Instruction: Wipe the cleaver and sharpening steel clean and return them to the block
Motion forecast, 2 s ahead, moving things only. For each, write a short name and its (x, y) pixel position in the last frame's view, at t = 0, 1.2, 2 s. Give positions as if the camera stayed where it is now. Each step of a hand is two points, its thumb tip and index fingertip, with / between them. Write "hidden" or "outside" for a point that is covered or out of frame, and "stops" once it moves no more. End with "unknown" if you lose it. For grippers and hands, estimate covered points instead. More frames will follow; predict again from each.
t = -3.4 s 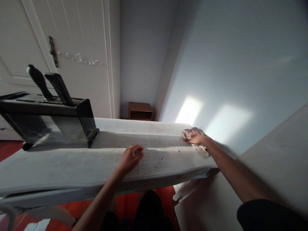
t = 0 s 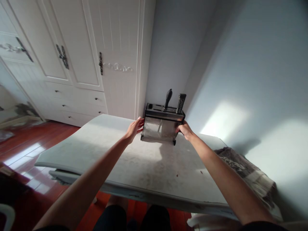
black knife block with cleaver and sharpening steel: (163, 123) (216, 128) (219, 131)
left hand: (141, 117)/(146, 120) (199, 129)/(198, 126) (182, 140)/(183, 139)
right hand: (175, 128)/(177, 125) (227, 136)/(230, 134) (237, 143)/(241, 140)

